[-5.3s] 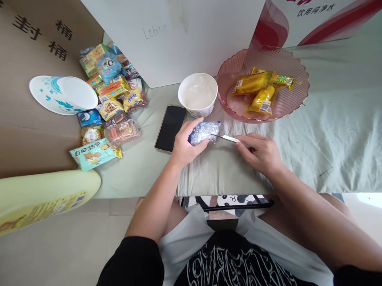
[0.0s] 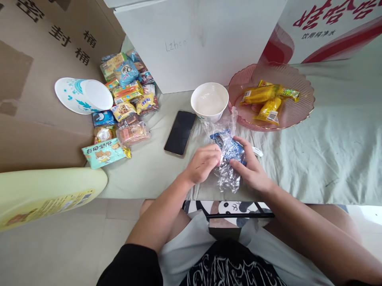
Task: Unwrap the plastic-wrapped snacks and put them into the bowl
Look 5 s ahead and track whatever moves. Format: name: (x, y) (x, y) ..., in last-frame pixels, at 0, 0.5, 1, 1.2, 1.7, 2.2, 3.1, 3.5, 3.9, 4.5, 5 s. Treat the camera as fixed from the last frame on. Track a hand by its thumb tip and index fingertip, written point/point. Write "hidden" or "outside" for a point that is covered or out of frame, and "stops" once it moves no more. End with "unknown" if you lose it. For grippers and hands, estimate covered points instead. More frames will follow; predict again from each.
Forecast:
blue snack packets: (228, 148) (215, 143) (210, 141) (211, 143) (205, 142) (224, 150) (232, 160) (236, 156) (226, 156) (232, 165) (292, 138)
clear plastic wrap: (226, 156) (222, 154) (218, 159) (218, 158) (218, 164) (220, 158) (219, 163) (233, 168) (225, 167) (213, 168) (212, 162)
left hand: (220, 152)/(213, 167) (226, 152)/(216, 140) (222, 145)/(210, 138) (223, 147)/(211, 139) (215, 139)/(208, 136) (217, 141)/(230, 143) (222, 138)/(225, 135) (220, 138)/(225, 146) (215, 134)/(224, 146) (202, 129)/(206, 150) (194, 127)/(190, 147)
right hand: (230, 159)/(232, 140) (238, 167)/(234, 150) (235, 163)/(228, 164) (239, 161)/(228, 156) (244, 162)/(234, 162) (232, 154)/(233, 142) (235, 152)/(234, 149) (239, 148)/(239, 146) (229, 158)/(226, 152) (230, 159)/(230, 161) (297, 133)/(299, 136)

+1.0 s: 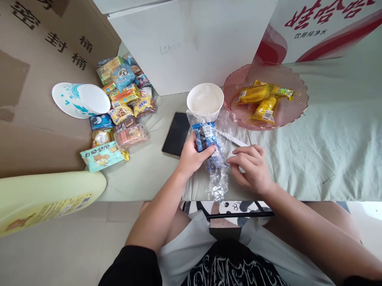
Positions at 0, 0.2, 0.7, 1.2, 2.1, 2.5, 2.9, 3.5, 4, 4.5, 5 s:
blue snack packets: (207, 141) (208, 143) (202, 143) (221, 150) (229, 160) (233, 156) (224, 156) (229, 165) (287, 136) (298, 132) (326, 105)
clear plastic wrap: (215, 159) (215, 159) (215, 164) (217, 159) (216, 163) (230, 168) (222, 167) (210, 168) (209, 162) (202, 163) (205, 160)
left hand: (218, 145)/(207, 138) (219, 147)/(208, 139) (211, 139)/(205, 137) (213, 142)/(226, 143) (218, 138)/(222, 135) (216, 139)/(222, 146) (211, 134)/(220, 146) (198, 129)/(203, 151) (190, 128)/(187, 148) (186, 131)/(183, 150) (188, 132)/(185, 149)
right hand: (232, 162)/(226, 164) (236, 160)/(225, 156) (241, 161)/(231, 162) (229, 154)/(229, 142) (232, 152)/(231, 148) (235, 148)/(235, 146) (226, 158)/(224, 152) (227, 159)/(227, 161) (291, 131)/(293, 135) (312, 129)/(310, 135) (347, 94)/(342, 101)

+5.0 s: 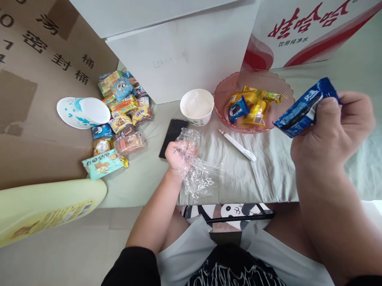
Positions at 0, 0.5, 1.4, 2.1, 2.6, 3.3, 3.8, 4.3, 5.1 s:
blue snack packets: (306, 110) (236, 113) stops
clear plastic wrap: (198, 165) (200, 175) (218, 167) (220, 158) (233, 158) (218, 151) (214, 151) (215, 145) (208, 160)
left hand: (182, 139)/(179, 155) (197, 142)/(192, 161) (218, 167)/(224, 151) (200, 161)/(207, 138) (211, 184)/(214, 146) (194, 143)/(197, 151) (187, 137)/(186, 153) (184, 142)/(188, 153) (171, 141)/(180, 153)
right hand: (320, 100)/(317, 106) (240, 155)/(237, 136) (228, 158)/(228, 156) (240, 146)/(242, 150) (250, 139)/(252, 144) (244, 144)/(248, 144) (244, 148)/(247, 142) (234, 155)/(241, 140) (235, 158)/(223, 153)

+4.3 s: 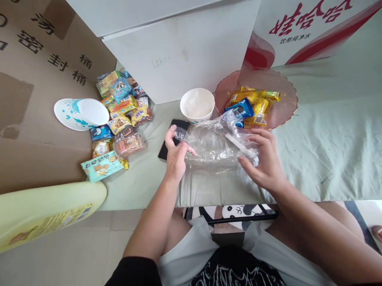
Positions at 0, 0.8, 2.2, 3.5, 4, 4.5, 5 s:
clear plastic wrap: (217, 145) (210, 161) (214, 193) (217, 149) (217, 156) (218, 168) (217, 166)
left hand: (185, 143)/(189, 154) (172, 142)/(181, 154) (199, 150)/(199, 153) (226, 177)/(213, 141) (214, 158)/(211, 157) (217, 160)/(210, 150) (215, 159)/(209, 155)
right hand: (237, 156)/(244, 140) (238, 159)/(225, 154) (259, 149)/(240, 145) (227, 159)/(229, 157) (229, 161)/(231, 161) (232, 162)/(233, 161) (231, 158)/(233, 159)

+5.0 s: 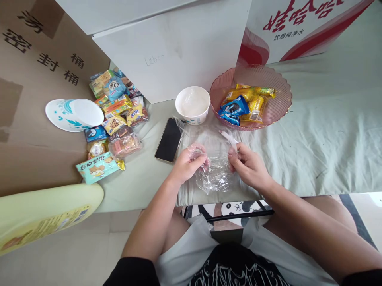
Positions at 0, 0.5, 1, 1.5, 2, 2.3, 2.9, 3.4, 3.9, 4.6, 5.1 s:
clear plastic wrap: (214, 164) (213, 160) (213, 161) (212, 165) (217, 167) (211, 157) (214, 155) (214, 157) stops
left hand: (211, 157)/(205, 154) (209, 160)/(208, 161) (204, 160)/(204, 146) (200, 155)/(200, 158) (204, 159)/(207, 158) (197, 158)/(197, 148) (206, 155)/(203, 155) (200, 153)/(199, 150) (198, 153)/(198, 155) (201, 151)/(197, 157) (202, 153)/(198, 157)
right hand: (227, 156)/(229, 157) (226, 156)/(224, 157) (227, 156)/(225, 159) (231, 153)/(230, 157) (233, 151)/(237, 157) (226, 158)/(234, 137) (225, 156)/(230, 159) (227, 155)/(230, 160) (226, 154)/(230, 157) (227, 154)/(230, 159) (226, 155)/(229, 161)

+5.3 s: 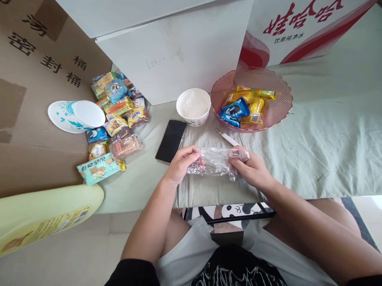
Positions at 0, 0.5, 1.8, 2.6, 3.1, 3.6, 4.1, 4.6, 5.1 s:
clear plastic wrap: (214, 161) (215, 160) (214, 163) (202, 102) (196, 104) stops
plastic-wrapped pink snack bundle: (126, 146) (126, 146) (126, 146) (128, 150) (129, 153) (138, 158) (200, 153) (180, 147) (208, 152)
left hand: (203, 155)/(199, 159) (204, 155)/(199, 146) (208, 164)/(200, 162) (197, 108)/(200, 107) (144, 155)/(133, 142) (142, 149)/(142, 144) (192, 148)/(194, 137) (170, 144)/(172, 138) (201, 153)/(193, 141)
right hand: (228, 158)/(230, 163) (227, 160)/(226, 160) (228, 162)/(230, 159) (237, 151)/(235, 150) (230, 166)/(231, 165) (238, 156)/(235, 146) (242, 152)/(231, 154) (234, 153)/(228, 148) (228, 157)/(222, 153)

